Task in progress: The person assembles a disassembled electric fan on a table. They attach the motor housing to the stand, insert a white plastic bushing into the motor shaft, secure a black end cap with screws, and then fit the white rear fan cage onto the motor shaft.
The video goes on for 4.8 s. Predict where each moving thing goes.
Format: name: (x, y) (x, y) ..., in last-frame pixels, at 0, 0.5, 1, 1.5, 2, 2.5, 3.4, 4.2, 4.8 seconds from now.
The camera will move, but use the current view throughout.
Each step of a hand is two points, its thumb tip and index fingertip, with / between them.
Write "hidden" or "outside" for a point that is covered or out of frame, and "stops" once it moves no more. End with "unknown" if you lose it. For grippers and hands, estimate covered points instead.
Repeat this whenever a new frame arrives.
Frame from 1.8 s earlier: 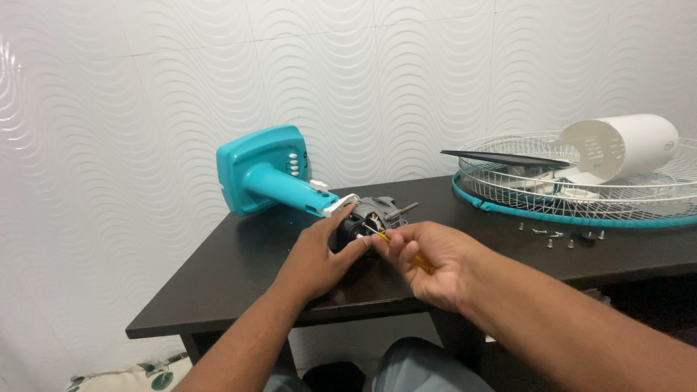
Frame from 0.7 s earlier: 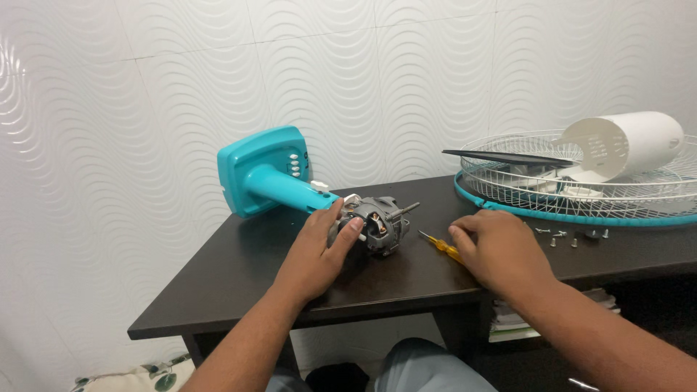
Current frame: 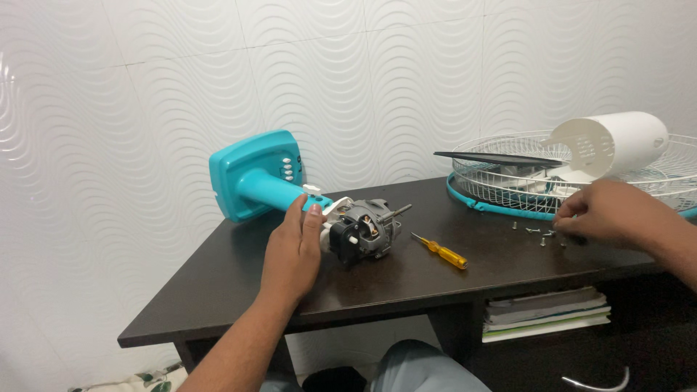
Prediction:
small silver screw: hidden (544, 233) (553, 188) (435, 234) (351, 260) stops
left hand: (313, 207)/(307, 197) (310, 206)/(305, 197) (312, 206)/(310, 200) (303, 230)/(313, 235) (325, 258)/(332, 235) (331, 258)/(329, 239) (330, 252)/(331, 236) stops
right hand: (561, 228)/(565, 228) (551, 236)/(557, 238) (553, 186)/(560, 198) (443, 235)/(447, 241) (356, 264)/(351, 261) (352, 266)/(353, 263) (350, 262)/(357, 260) (348, 258)/(354, 260) (347, 265)/(355, 263)

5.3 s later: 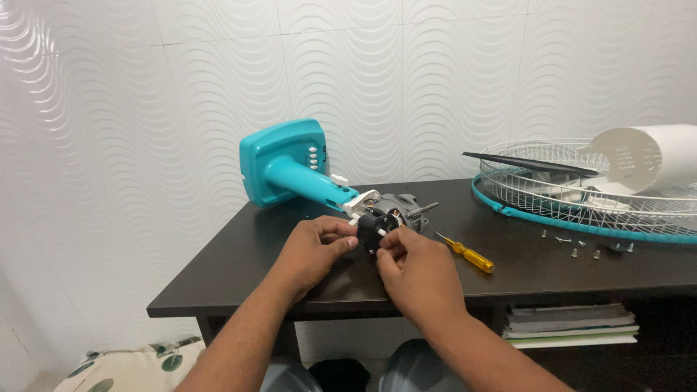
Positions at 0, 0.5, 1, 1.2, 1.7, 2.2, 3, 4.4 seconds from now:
yellow-handled screwdriver: (467, 253) (467, 253) (453, 245) (446, 258) (416, 268) (414, 270) (410, 266) (405, 265)
left hand: (355, 243)/(358, 233) (356, 243)/(358, 234) (359, 246)/(356, 232) (361, 245)/(354, 231) (363, 244)/(360, 238) (363, 245)/(356, 228) (357, 251)/(371, 211) (364, 253)/(381, 211)
right hand: (380, 250)/(382, 250) (372, 249)/(380, 254) (437, 244)/(451, 229) (447, 261)/(457, 258) (397, 266)/(406, 263) (397, 271)/(403, 252) (400, 274)/(399, 251) (398, 259)/(414, 275)

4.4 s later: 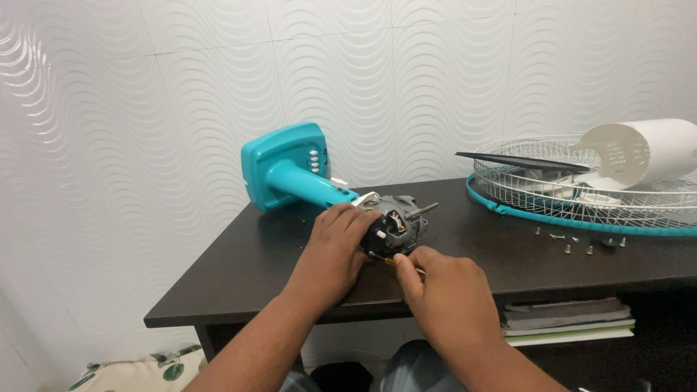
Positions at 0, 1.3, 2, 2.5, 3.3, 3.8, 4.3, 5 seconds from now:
yellow-handled screwdriver: (403, 266) (411, 266) (406, 266) (402, 267) (399, 271) (395, 268) (398, 271) (454, 229)
right hand: (396, 260)/(412, 275) (405, 261)/(411, 278) (409, 261)/(415, 270) (403, 263)/(402, 278) (402, 264)/(393, 281) (396, 261)/(398, 284) (403, 261)/(393, 277) (454, 232)/(460, 210)

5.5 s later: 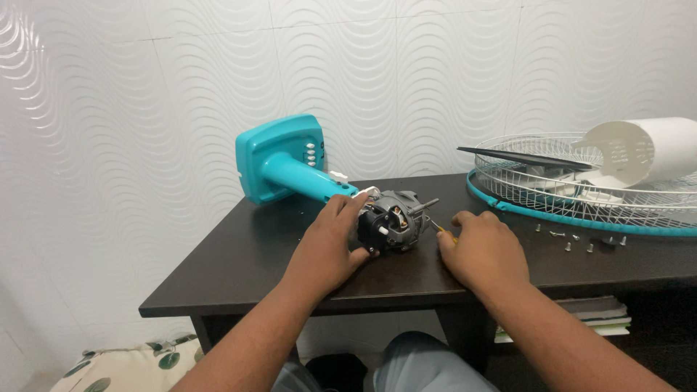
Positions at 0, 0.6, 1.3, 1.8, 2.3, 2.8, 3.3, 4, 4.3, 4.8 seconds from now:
yellow-handled screwdriver: (446, 233) (448, 235) (451, 233) (451, 234) (451, 239) (451, 239) (451, 239) (449, 234) (451, 234) (461, 240)
left hand: (368, 256)/(365, 193) (355, 240)/(353, 215) (379, 233)/(345, 189) (374, 226)/(343, 181) outside/(388, 386) outside (282, 217)/(292, 174) (317, 229)/(312, 222) (316, 230)/(316, 227) (319, 231)/(320, 231)
right hand: (441, 236)/(458, 221) (442, 237)/(457, 218) (446, 239)/(456, 223) (446, 238)/(457, 223) (407, 245)/(407, 200) (377, 230)/(380, 205) (478, 228)/(475, 211) (447, 241)/(447, 218) (458, 224)/(465, 216) (547, 173)/(541, 178)

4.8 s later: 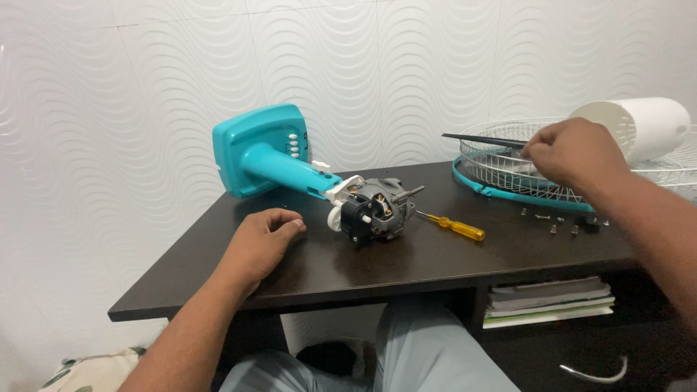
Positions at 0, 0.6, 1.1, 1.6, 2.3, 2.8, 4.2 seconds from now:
teal fan stand with motor: (305, 177) (305, 177) (305, 177) (305, 177) (307, 172) (303, 171) (286, 146)
round white slotted motor cover: (544, 169) (545, 167) (532, 164) (524, 101) (451, 177) (456, 177) (350, 131)
flat black plastic lid: (503, 142) (500, 138) (503, 142) (528, 144) stops
left hand: (301, 222)/(302, 222) (298, 223)/(302, 223) (300, 223)/(305, 224) (300, 225)/(303, 226) (321, 157)/(316, 173) (310, 173)/(315, 171) (310, 150)/(336, 145)
right hand: (533, 154)/(528, 159) (511, 155)/(533, 141) (515, 158)/(529, 148) (515, 89)/(533, 85) (465, 174)/(452, 168) (469, 172)/(454, 169) (331, 136)/(373, 121)

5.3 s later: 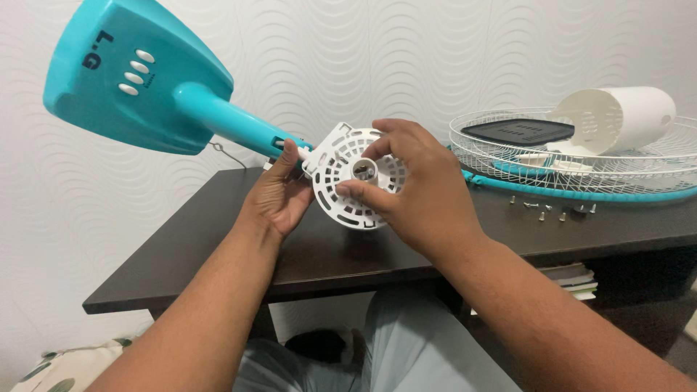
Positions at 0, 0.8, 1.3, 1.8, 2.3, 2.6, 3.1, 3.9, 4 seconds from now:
teal fan stand with motor: (261, 136) (262, 138) (247, 170) (247, 187) (215, 177) (199, 176) (194, 179) (242, 200) (242, 199)
round white slotted motor cover: (360, 176) (365, 193) (355, 176) (359, 180) (370, 180) stops
left hand: (289, 143)/(306, 146) (303, 138)/(306, 146) (285, 146)/(288, 164) (292, 171)/(297, 200) (324, 230)/(328, 158) (328, 232)/(341, 175) (330, 227)/(332, 198) (319, 229)/(327, 206) (319, 229)/(327, 205)
right hand: (341, 194)/(374, 163) (354, 214)/(369, 181) (348, 234)/(364, 157) (359, 229)/(368, 159) (368, 226)/(380, 161) (369, 229)/(382, 160) (362, 243)/(382, 160) (361, 241)/(410, 144) (361, 239)/(412, 144)

